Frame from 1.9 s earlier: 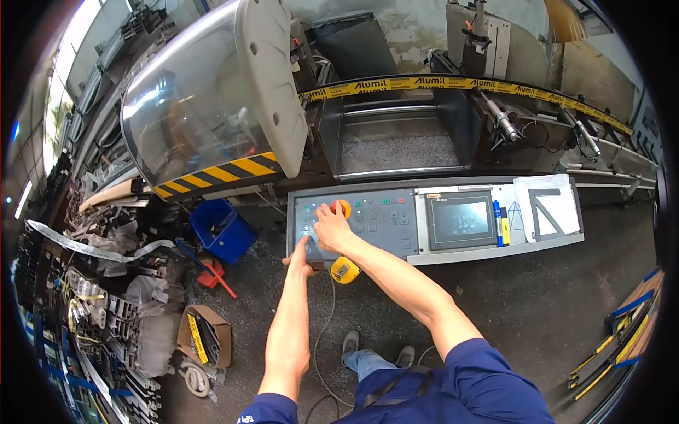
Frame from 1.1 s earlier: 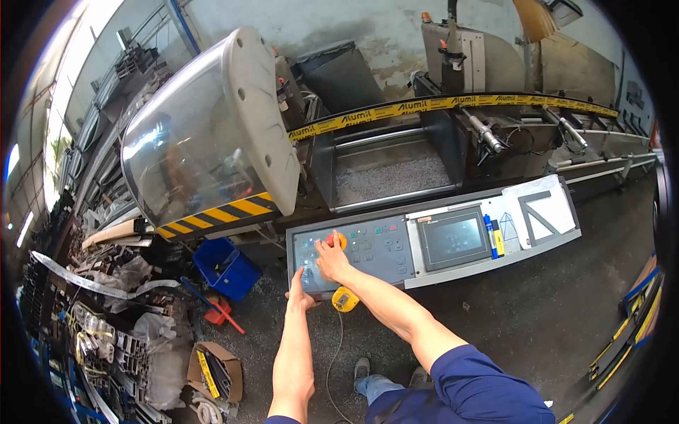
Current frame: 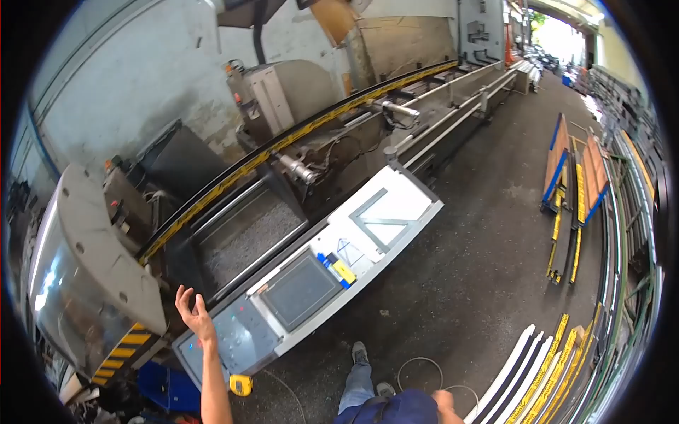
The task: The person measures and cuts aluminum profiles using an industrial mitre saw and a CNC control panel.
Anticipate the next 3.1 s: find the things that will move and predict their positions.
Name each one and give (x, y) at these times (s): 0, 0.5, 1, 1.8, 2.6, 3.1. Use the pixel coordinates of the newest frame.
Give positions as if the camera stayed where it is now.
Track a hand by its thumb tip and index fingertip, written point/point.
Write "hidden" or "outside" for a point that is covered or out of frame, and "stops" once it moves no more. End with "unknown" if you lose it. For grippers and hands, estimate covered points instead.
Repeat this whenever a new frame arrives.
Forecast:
long dark aluminum profile with yellow Alumil tape: (274, 148) (274, 148) (286, 150) (304, 132) (484, 155) (564, 181)
left hand: (195, 295)/(186, 288) (194, 217)/(200, 220) (183, 203)/(192, 207) (230, 167)/(227, 173) (497, 72)/(460, 24) (498, 81)/(497, 98)
right hand: (430, 398)/(433, 398) (443, 369)/(453, 368) (428, 390)/(431, 391) (428, 235)/(434, 218) (509, 19)/(538, 8) (618, 168)/(628, 165)

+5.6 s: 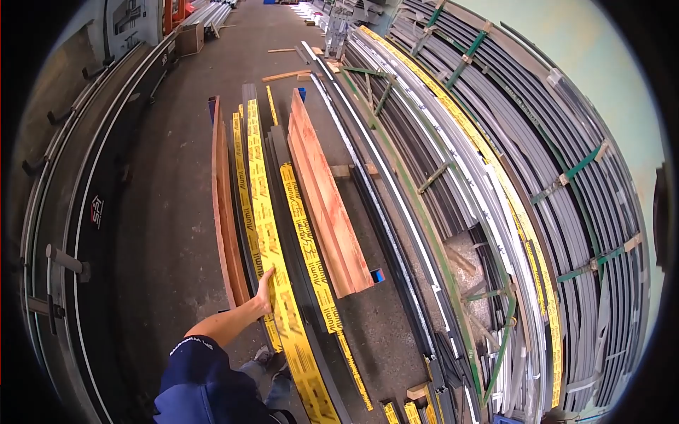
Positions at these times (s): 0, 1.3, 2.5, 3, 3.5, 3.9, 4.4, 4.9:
long dark aluminum profile with yellow Alumil tape: (272, 260) (284, 282) (282, 273) (284, 277) (297, 269) (301, 272) (295, 275) (306, 314)
left hand: (271, 267)/(288, 279) (277, 293)/(282, 300) (289, 269)/(288, 277) (301, 291)/(294, 294) (302, 267)/(298, 277) (302, 265)/(298, 274) (303, 308)/(298, 306) (277, 374)/(276, 368)
right hand: outside/(352, 423) outside/(343, 420) (326, 404)/(335, 403) (321, 418)/(339, 407) (335, 401)/(354, 389) (337, 396)/(352, 387) (334, 386)/(346, 378) (333, 380)/(344, 373)

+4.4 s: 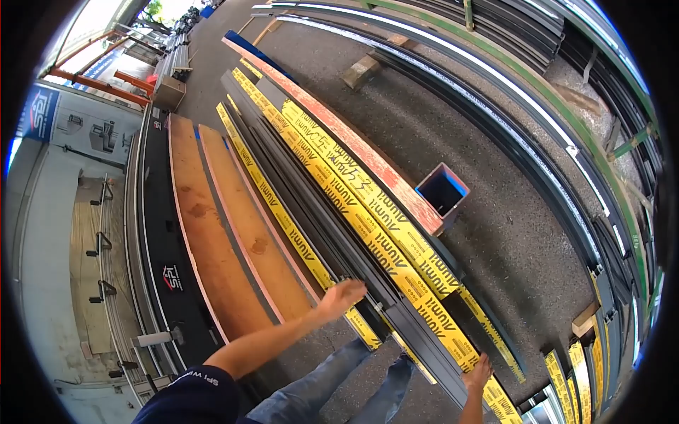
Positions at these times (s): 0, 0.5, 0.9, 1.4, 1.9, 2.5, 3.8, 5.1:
long dark aluminum profile with yellow Alumil tape: (366, 228) (405, 279) (412, 284) (407, 279) (412, 292) stops
left hand: (364, 293)/(362, 288) (355, 397)/(356, 387) (359, 396)/(359, 387) (360, 402)/(360, 393) (355, 422)/(353, 411) outside outside unknown
right hand: (464, 374)/(481, 357) (464, 363)/(478, 350) (450, 373)/(470, 360) (474, 360)/(485, 356) (458, 371)/(480, 365) outside outside unknown

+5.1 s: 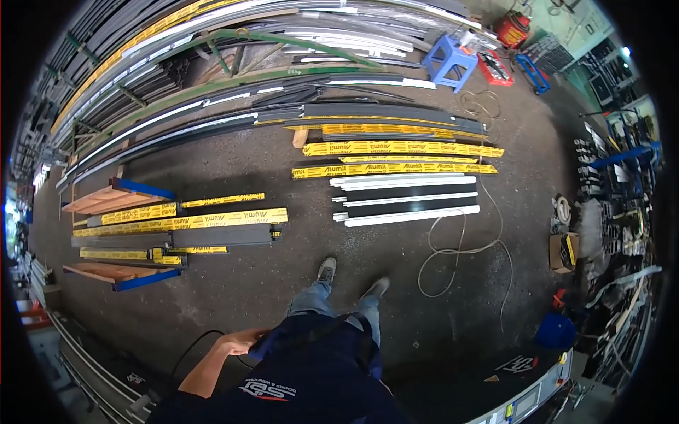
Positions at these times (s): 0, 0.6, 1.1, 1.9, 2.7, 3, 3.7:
left hand: (269, 347)/(276, 333) (341, 329)/(326, 319) (388, 335)/(379, 330) (304, 221)/(303, 226) (340, 213)/(337, 209) (343, 213)/(340, 208) (361, 197)/(362, 187)
right hand: (363, 351)/(362, 347) (449, 335)/(449, 335) (488, 297)/(493, 310) (425, 237)/(428, 245) (384, 186)/(387, 189) (399, 156)/(400, 163) (405, 160)/(406, 164)

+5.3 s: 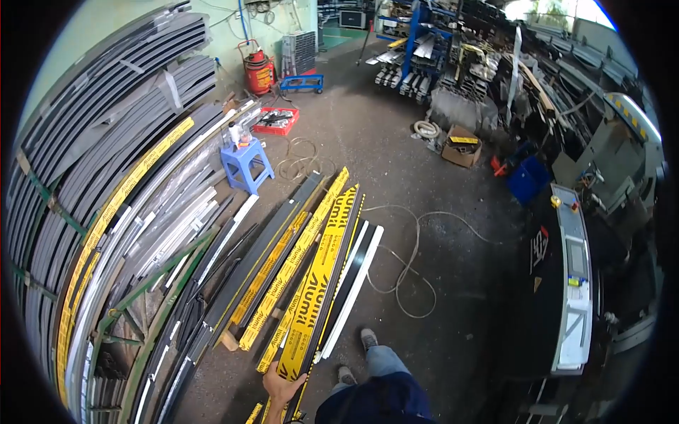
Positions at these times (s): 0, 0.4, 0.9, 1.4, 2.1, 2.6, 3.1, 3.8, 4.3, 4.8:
shorter mitred aluminum profile with yellow Alumil tape: (308, 313) (324, 341) (404, 331) (513, 292) (589, 253) (620, 245) (615, 225) (623, 241) (621, 250) (619, 256)
left hand: (306, 377)/(285, 368) (320, 389)/(300, 377) (391, 368)/(376, 353) (486, 311)/(490, 290) (583, 245)/(594, 237) (616, 250)/(618, 254) (621, 230)/(621, 238) (590, 186)/(590, 188) (544, 183)/(540, 185) (557, 191)/(545, 193)
right hand: outside outside outside/(490, 418) (556, 315)/(566, 292) (591, 278)/(602, 267) (623, 268)/(632, 265) (618, 252)/(627, 237) (622, 252)/(628, 249) (620, 257)/(625, 255) (619, 261)/(622, 262)

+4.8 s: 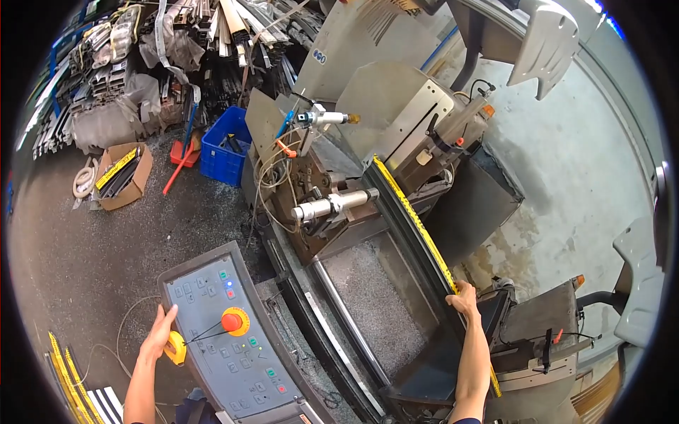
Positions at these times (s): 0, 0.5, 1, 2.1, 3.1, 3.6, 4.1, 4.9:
shorter mitred aluminum profile with yellow Alumil tape: (443, 276) (439, 269) (438, 265) (445, 270) (447, 268) (447, 269) (448, 271) (452, 296)
left hand: (173, 306)/(165, 299) (191, 296)/(169, 266) (187, 290)/(172, 272) (188, 290)/(176, 269) (186, 290)/(176, 270) (186, 291)/(176, 271) (186, 291)/(175, 266) (186, 290)/(191, 259)
right hand: (448, 298)/(455, 284) (438, 288)/(460, 284) (440, 282)/(460, 277) (442, 286)/(461, 278) (443, 289)/(462, 280) (442, 289)/(462, 280) (443, 289)/(463, 281) outside

